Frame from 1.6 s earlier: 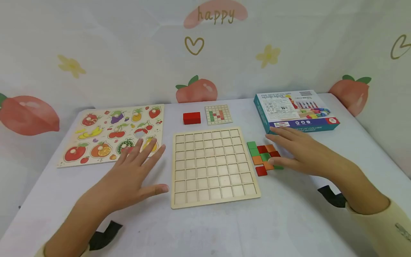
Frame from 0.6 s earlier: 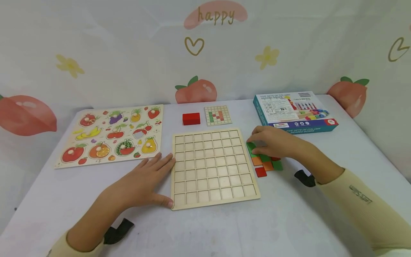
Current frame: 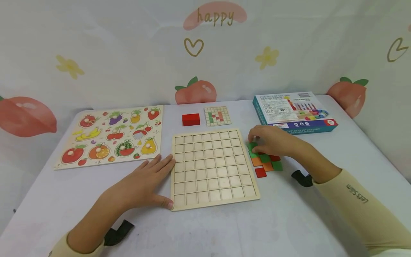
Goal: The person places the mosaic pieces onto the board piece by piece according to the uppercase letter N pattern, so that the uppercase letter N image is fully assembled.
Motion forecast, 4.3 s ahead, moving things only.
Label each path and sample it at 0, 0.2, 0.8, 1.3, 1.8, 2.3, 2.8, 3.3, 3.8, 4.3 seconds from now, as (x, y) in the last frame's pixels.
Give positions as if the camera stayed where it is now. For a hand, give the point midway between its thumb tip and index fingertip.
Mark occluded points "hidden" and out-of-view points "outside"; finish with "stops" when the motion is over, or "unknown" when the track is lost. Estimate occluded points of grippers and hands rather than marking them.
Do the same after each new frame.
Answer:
green square tile: (252, 146) (252, 146) (250, 142) (244, 144) (233, 146) (220, 147) (203, 150) (193, 155) (189, 156) (189, 156)
right hand: (250, 150) (251, 151) (248, 141) (243, 143) (233, 144) (219, 144) (203, 148) (192, 153) (188, 155) (187, 155)

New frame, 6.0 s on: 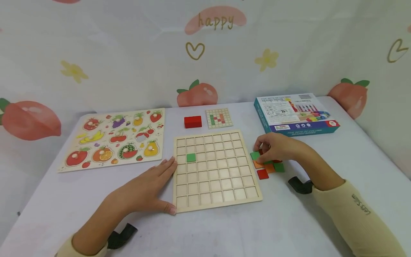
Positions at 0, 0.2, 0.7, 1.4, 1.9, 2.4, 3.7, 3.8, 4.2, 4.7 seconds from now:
green square tile: (255, 156) (256, 156) (257, 153) (250, 146) (241, 153) (228, 159) (198, 163) (197, 163) (192, 167) (191, 167)
right hand: (255, 158) (255, 159) (257, 154) (250, 145) (240, 151) (228, 156) (197, 161) (196, 162) (192, 164) (191, 165)

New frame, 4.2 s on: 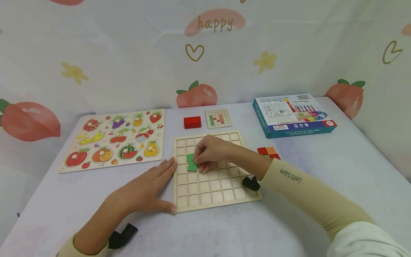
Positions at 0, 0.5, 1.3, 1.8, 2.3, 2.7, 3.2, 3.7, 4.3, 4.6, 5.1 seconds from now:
green square tile: (266, 159) (266, 159) (266, 159) (266, 159) (267, 159) (267, 158) (263, 144) (260, 146) (248, 149) (241, 153) (233, 154)
right hand: (192, 164) (191, 165) (250, 154) (266, 162) (267, 162) (267, 161) (264, 144) (261, 145) (249, 147) (242, 150) (235, 152)

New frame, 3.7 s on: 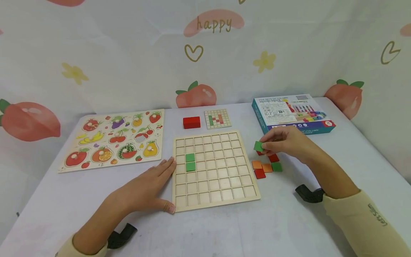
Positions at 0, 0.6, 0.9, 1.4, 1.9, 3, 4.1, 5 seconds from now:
green square tile: (259, 146) (247, 149) (240, 153) (232, 154) (219, 159) (194, 174) (191, 177) (191, 177)
right hand: (259, 145) (248, 147) (241, 150) (234, 152) (220, 157) (194, 172) (189, 175) (237, 175)

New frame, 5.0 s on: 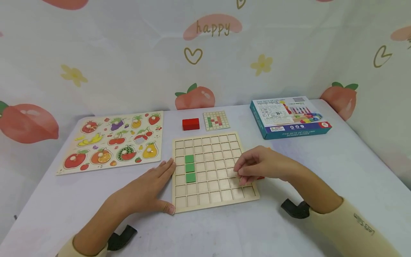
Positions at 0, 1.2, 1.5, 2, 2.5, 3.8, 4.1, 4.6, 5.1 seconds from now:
green square tile: (275, 167) (275, 167) (275, 167) (276, 168) (275, 169) (239, 174) (229, 176) (214, 180) (200, 184)
right hand: (236, 175) (277, 171) (277, 172) (277, 172) (275, 168) (241, 172) (230, 174) (213, 177) (201, 181)

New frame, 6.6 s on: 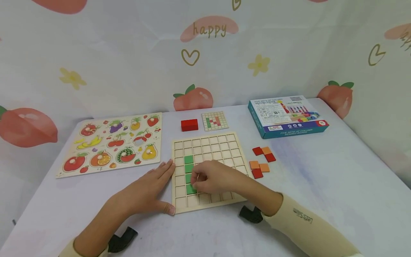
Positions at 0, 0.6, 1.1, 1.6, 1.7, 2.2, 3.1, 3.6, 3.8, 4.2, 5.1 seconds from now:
red square tile: (258, 151) (258, 151) (258, 151) (257, 151) (257, 152) (259, 153) (259, 152) (250, 153) (242, 154) (233, 157) (210, 163)
right hand: (193, 188) (232, 168) (259, 152) (257, 153) (256, 153) (259, 155) (259, 152) (251, 152) (243, 153) (233, 155) (210, 161)

